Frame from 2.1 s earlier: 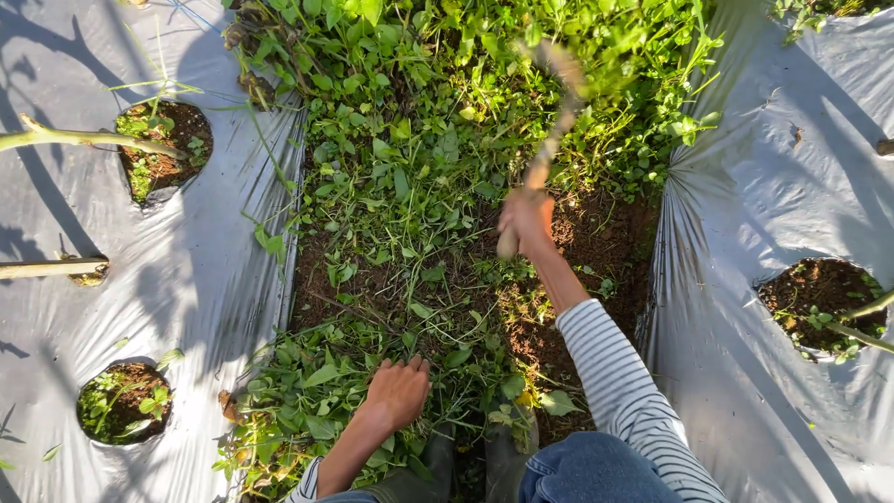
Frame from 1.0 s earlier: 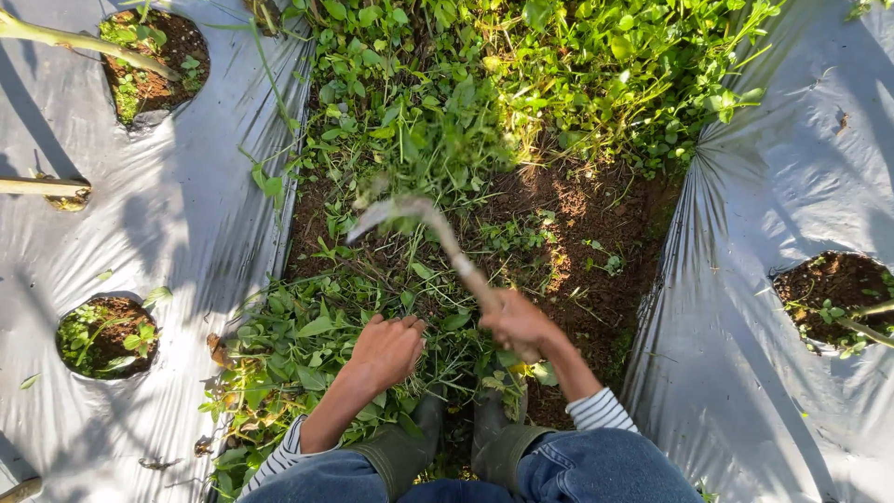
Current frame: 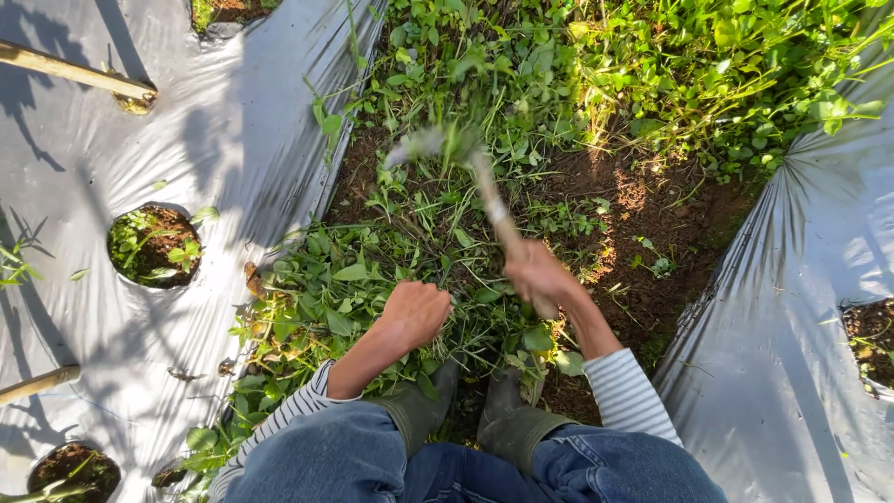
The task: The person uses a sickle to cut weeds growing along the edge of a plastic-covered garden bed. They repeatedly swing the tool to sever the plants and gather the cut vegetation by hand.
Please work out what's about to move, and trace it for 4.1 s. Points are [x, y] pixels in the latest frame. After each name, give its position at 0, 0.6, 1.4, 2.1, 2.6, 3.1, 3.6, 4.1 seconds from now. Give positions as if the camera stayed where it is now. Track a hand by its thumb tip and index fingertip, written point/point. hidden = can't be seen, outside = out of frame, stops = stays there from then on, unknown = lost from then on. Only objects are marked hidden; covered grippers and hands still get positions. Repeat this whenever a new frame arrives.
sickle with wooden handle: [492, 201] [446, 232] [599, 189] [629, 179] [595, 199] [581, 261] [569, 265] [576, 223]
right hand: [499, 270]/[505, 270] [483, 292]/[482, 283] [563, 239]/[560, 247] [579, 242]/[587, 242] [571, 269]/[576, 261] [578, 332]/[583, 326] [571, 336]/[574, 323] [557, 293]/[559, 284]

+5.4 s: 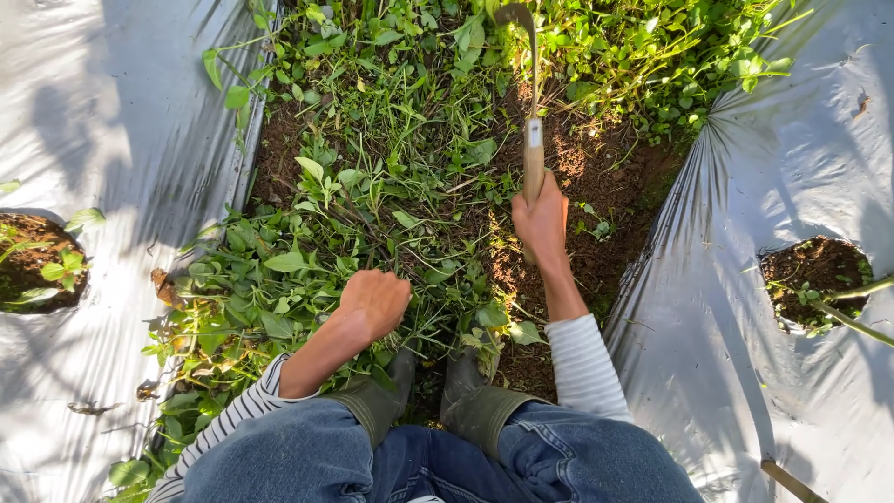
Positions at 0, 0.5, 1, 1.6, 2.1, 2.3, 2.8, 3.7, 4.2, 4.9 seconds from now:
sickle with wooden handle: [534, 123] [538, 89] [550, 180] [526, 186] [580, 184] [578, 146] [514, 33] [512, 143] [560, 177] [577, 165]
long dry branch: hidden hidden hidden hidden [487, 73] [469, 72] [441, 87] [439, 134] [297, 278] [279, 269]
left hand: [390, 302]/[383, 311] [392, 302]/[385, 309] [389, 304]/[383, 313] [413, 258]/[398, 265] [482, 160]/[461, 128] [447, 171]/[434, 135] [392, 189]/[396, 159] [410, 200]/[391, 155] [423, 285]/[432, 277] [435, 241]/[454, 198]
right hand: [517, 199]/[524, 180] [522, 168]/[529, 154] [552, 266]/[559, 248] [509, 262]/[522, 244] [551, 260]/[552, 254] [546, 225]/[546, 220] [513, 122]/[522, 110] [502, 222]/[506, 210] [534, 248]/[540, 240] [542, 231]/[544, 231]

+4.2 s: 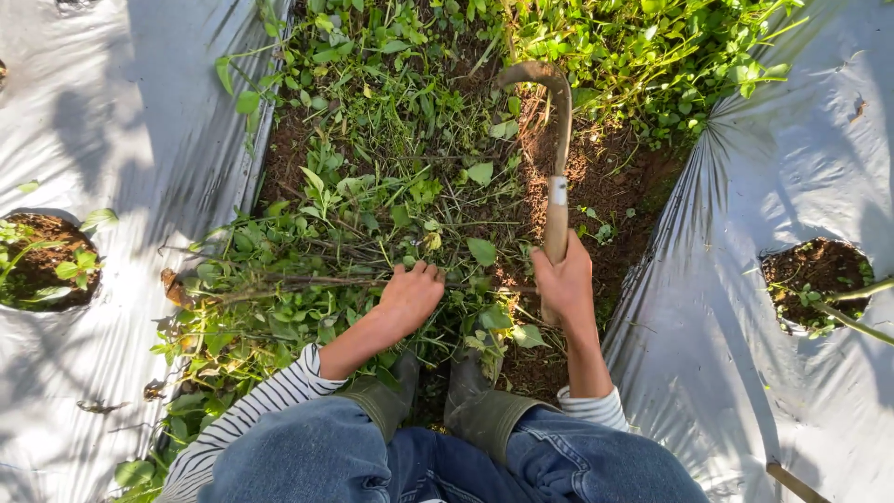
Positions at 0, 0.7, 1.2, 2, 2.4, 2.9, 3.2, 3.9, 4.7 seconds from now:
sickle with wooden handle: [559, 179] [575, 168] [553, 213] [535, 234] [572, 168] [570, 200] [548, 229] [555, 199] [513, 227]
long dry branch: [300, 281] [277, 274] stops
left hand: [425, 289]/[434, 281] [437, 245]/[455, 202] [429, 280]/[453, 252] [436, 288]/[452, 249] [429, 272]/[440, 240] [427, 270]/[438, 244] [433, 258]/[440, 211] [445, 265]/[436, 250] [436, 275]/[433, 252]
right hand: [534, 249]/[540, 241] [542, 233]/[544, 233] [538, 284]/[541, 277] [526, 302]/[524, 297] [533, 224]/[537, 232] [534, 267]/[538, 269] [534, 295]/[538, 293] [532, 263]/[531, 262] [517, 293]/[517, 290]

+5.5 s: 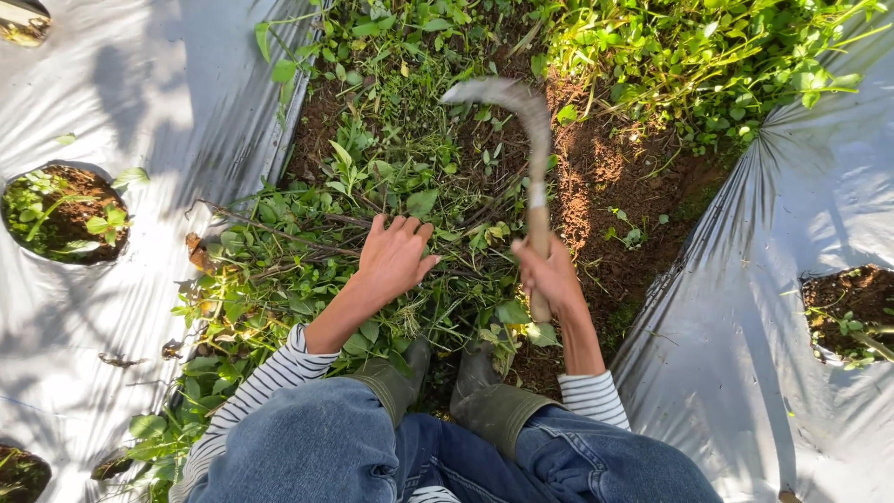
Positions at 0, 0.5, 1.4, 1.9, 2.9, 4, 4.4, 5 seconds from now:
sickle with wooden handle: [536, 187] [530, 204] [431, 162] [508, 162] [574, 217] [553, 143] [502, 234] [546, 233]
left hand: [435, 257]/[426, 229] [431, 256]/[421, 236] [428, 256]/[418, 236] [431, 253]/[423, 231] [464, 215]/[466, 158] [430, 250]/[437, 234] [421, 244]/[427, 215] [421, 241]/[427, 214]
right hand: [514, 246]/[518, 247] [514, 269]/[520, 270] [464, 216]/[474, 205] [510, 212]/[529, 219] [561, 268]/[574, 273] [529, 199]/[536, 193] [516, 294]/[521, 285] [551, 297]/[555, 287]

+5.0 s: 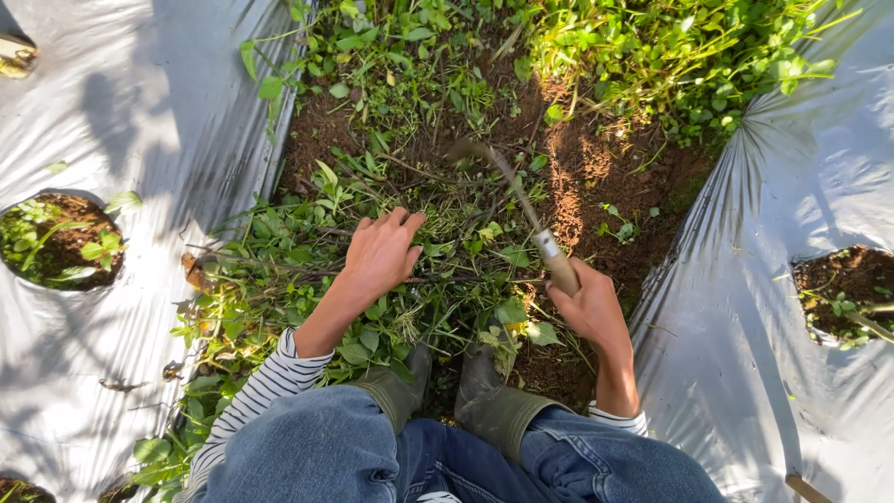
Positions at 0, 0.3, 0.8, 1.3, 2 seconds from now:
sickle with wooden handle: [539, 232] [549, 204] [542, 198] [574, 201] [568, 182]
left hand: [416, 247]/[421, 220] [428, 252]/[434, 223] [426, 252]/[429, 226] [420, 257]/[424, 231] [418, 262]/[420, 243]
right hand: [548, 295]/[552, 285] [543, 261]/[541, 248] [536, 260]/[536, 250] [555, 245]/[552, 251] [534, 236]/[539, 236]

